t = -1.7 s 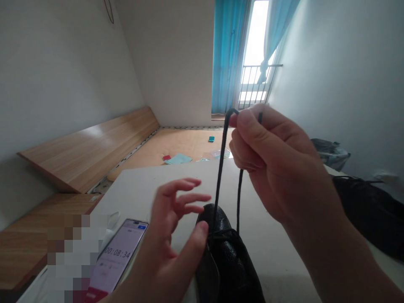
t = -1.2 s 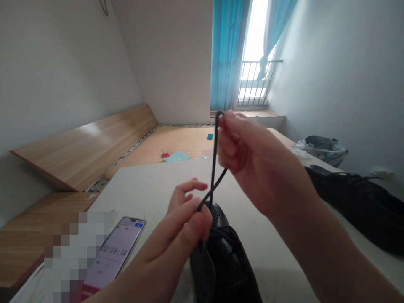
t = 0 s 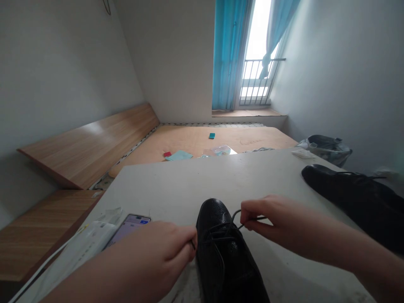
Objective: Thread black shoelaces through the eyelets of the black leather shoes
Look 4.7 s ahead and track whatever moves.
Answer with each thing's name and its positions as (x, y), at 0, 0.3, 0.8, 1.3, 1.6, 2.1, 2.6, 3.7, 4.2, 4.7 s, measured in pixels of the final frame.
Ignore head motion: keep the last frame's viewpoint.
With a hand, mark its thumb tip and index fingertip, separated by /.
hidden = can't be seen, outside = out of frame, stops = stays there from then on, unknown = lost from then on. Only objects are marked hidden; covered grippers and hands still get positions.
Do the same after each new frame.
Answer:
black shoelace: (227, 225) (228, 227) (224, 231) (224, 232) (227, 233) (232, 231) (217, 232) (229, 230) (240, 240) (243, 230)
black leather shoe: (227, 254) (227, 254) (227, 254) (228, 258) (229, 258) (229, 258) (216, 253) (237, 261) (242, 267) (239, 261)
left hand: (192, 239)/(191, 265) (204, 244)/(199, 275) (200, 253)/(193, 275) (202, 251)/(208, 255) (204, 253)/(213, 257) (205, 255)/(212, 263) (204, 255)/(204, 260) (226, 225)/(226, 242) (234, 234)/(239, 252) (229, 227)/(231, 240)
right hand: (248, 220)/(250, 233) (254, 241)/(255, 254) (251, 247)/(242, 249) (256, 256)/(235, 247) (251, 251)/(242, 263) (250, 223)/(250, 245) (223, 263)/(220, 268) (219, 184)/(201, 217) (214, 198)/(197, 227) (243, 197)/(231, 219)

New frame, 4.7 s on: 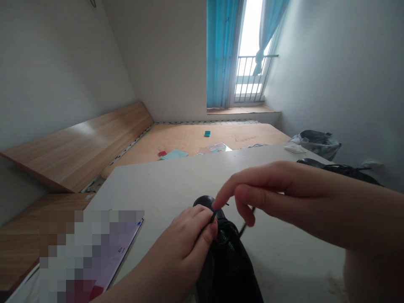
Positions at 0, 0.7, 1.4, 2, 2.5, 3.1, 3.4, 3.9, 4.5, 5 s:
black shoelace: (230, 226) (225, 220) (231, 212) (233, 217) (235, 224) (207, 217) (214, 222) (214, 225) (217, 231) (217, 230)
black leather shoe: (227, 257) (230, 264) (219, 261) stops
left hand: (217, 223)/(221, 236) (223, 231)/(229, 246) (206, 211)/(211, 245) unknown
right hand: (226, 191)/(216, 215) (226, 216)/(201, 216) (239, 179)/(222, 187) unknown

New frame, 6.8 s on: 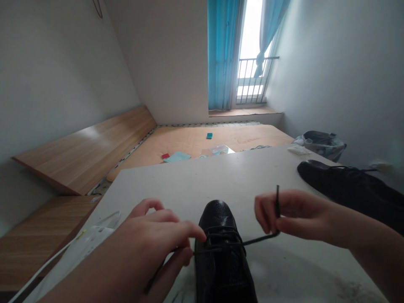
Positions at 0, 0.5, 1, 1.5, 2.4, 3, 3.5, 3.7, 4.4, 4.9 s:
black shoelace: (227, 244) (232, 248) (231, 252) (232, 246) (235, 244) (237, 244) (234, 243) (230, 243) (229, 249) (231, 248)
left hand: (182, 246)/(201, 253) (211, 270)/(204, 274) (201, 256)/(184, 284) (210, 241)/(207, 266) (234, 243)/(241, 255) (231, 250)/(241, 256) (223, 249)/(230, 256) (216, 247)/(219, 255) (195, 252)/(196, 268) (196, 252)/(207, 254)
right hand: (268, 229)/(279, 237) (265, 249)/(254, 229) (267, 253)/(278, 275) (259, 242)/(256, 255) (235, 247)/(249, 269) (231, 268)/(240, 264) (243, 259)/(246, 266) (246, 247)/(244, 260) (274, 253)/(261, 258) (268, 246)/(259, 251)

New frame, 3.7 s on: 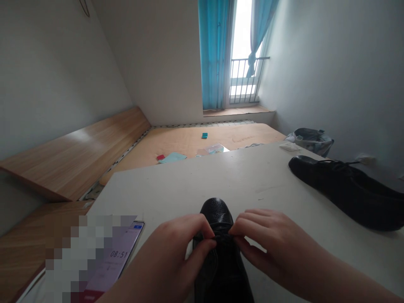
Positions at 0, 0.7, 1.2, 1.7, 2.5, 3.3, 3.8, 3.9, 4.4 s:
black shoelace: (222, 237) (221, 243) (223, 242) (229, 236) (228, 232) (231, 234) (233, 234) (233, 234) (220, 232)
left hand: (208, 242)/(211, 250) (188, 248)/(189, 264) (189, 248)/(200, 250) (220, 245)/(222, 250) (216, 255)/(215, 259) (219, 257)/(220, 257) (210, 264)/(218, 266) (210, 267)/(220, 268) (199, 255)/(204, 255)
right hand: (237, 240)/(235, 252) (263, 243)/(252, 250) (258, 237)/(250, 244) (233, 235)/(233, 246) (240, 228)/(226, 229) (233, 242)/(230, 245) (233, 250)/(228, 248) (233, 250)/(227, 249) (227, 229)/(226, 228)

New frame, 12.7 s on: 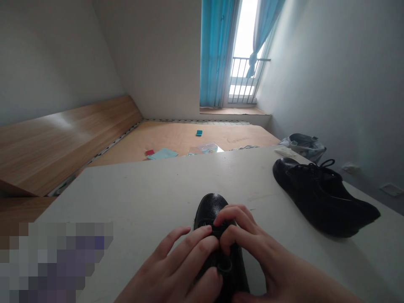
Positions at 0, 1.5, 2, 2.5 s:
black shoelace: (221, 244) (221, 250) (221, 245) (229, 241)
right hand: outside/(231, 263) (269, 213)/(283, 226) (236, 246)/(230, 247) (271, 208)/(280, 235)

